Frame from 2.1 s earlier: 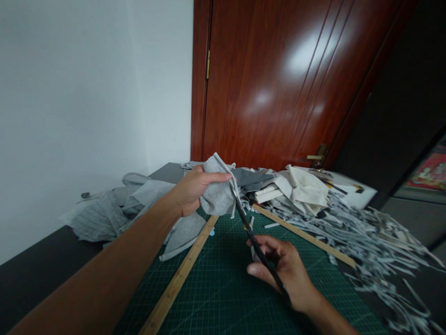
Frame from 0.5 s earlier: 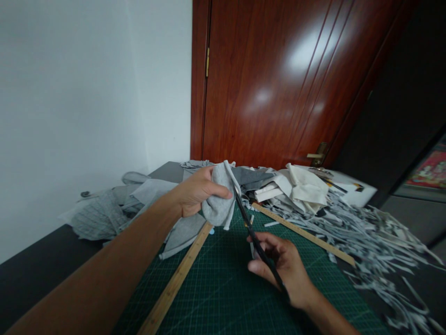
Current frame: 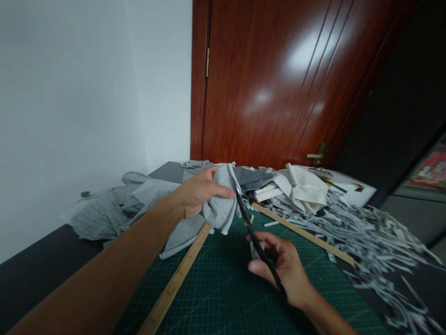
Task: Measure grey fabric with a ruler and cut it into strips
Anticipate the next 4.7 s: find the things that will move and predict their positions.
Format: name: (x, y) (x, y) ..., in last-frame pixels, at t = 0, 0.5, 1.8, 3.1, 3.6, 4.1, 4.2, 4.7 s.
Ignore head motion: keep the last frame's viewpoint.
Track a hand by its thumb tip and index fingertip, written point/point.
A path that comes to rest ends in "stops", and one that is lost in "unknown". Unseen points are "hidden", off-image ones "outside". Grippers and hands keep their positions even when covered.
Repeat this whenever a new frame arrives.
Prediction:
black scissors: (256, 243) (256, 243) (256, 239) (273, 225) (298, 238) (335, 276) stops
small grey fabric piece: (221, 200) (221, 202) (225, 209) (225, 209) (226, 231) (245, 248) (248, 252) (265, 249)
left hand: (240, 198)/(236, 181) (241, 199)/(238, 181) (242, 198)/(238, 176) (238, 198)/(232, 180) (227, 222)/(233, 204) (260, 226)/(259, 220) (264, 229)/(262, 220) (260, 246)/(244, 221)
right hand: (245, 265)/(247, 249) (243, 260)/(245, 250) (243, 258)/(248, 245) (260, 237)/(263, 223) (307, 260)/(296, 250) (260, 258)/(265, 232) (255, 245)/(263, 235) (283, 229)/(282, 223)

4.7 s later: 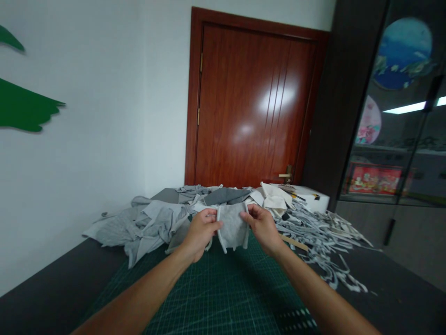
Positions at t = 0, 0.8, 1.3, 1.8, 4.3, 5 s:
small grey fabric piece: (232, 226) (222, 231) (200, 201) (164, 217) (170, 217) (170, 217)
grey fabric square: (178, 238) (178, 238) (178, 238) (178, 238) (212, 257) (219, 273)
left hand: (228, 224)/(222, 215) (223, 243)/(218, 210) (190, 211)/(197, 180) (155, 221)/(163, 206) unknown
right hand: (238, 212)/(242, 213) (230, 232)/(233, 215) (213, 200)/(213, 193) (177, 249)/(178, 241) (218, 263)/(217, 243) (218, 295)/(213, 258)

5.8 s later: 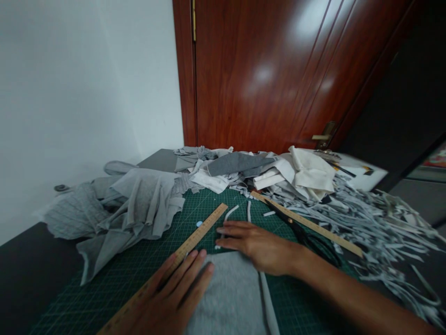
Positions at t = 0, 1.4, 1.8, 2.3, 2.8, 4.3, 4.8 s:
grey fabric square: (232, 296) (224, 299) (222, 303) (236, 295) (234, 303) (229, 308) (231, 303)
wooden ruler: (181, 253) (177, 254) (173, 267) (194, 273) (196, 270) (190, 271) (188, 260)
left hand: (190, 316)/(219, 276) (168, 310)/(190, 285) (154, 292)/(179, 268) (204, 294)/(205, 268) (202, 299)/(205, 262) (186, 315)/(201, 284) (184, 314)/(207, 266)
right hand: (244, 251)/(216, 246) outside/(172, 313) outside/(176, 275) outside/(179, 280) outside/(213, 248) outside/(240, 258) outside/(240, 255)

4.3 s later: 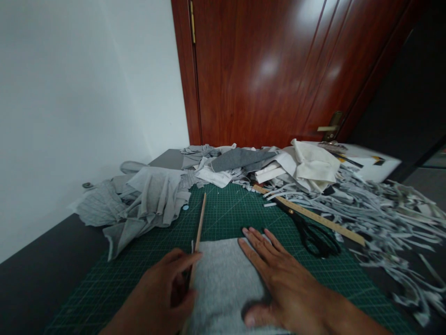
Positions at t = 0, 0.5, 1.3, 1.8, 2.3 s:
grey fabric square: (229, 284) (230, 280) (226, 271) (231, 270) (237, 273)
wooden ruler: (195, 253) (193, 244) stops
wooden ruler: (309, 214) (309, 214) (304, 209) (309, 206) (321, 234)
left hand: (192, 288)/(204, 264) (190, 287)/(209, 249) (246, 307)/(264, 274) (251, 306)/(278, 281) (259, 313)/(283, 282)
right hand: (246, 327)/(240, 244) (250, 329)/(240, 241) (316, 219)/(311, 218) (319, 211)/(317, 213) (311, 234)/(317, 239)

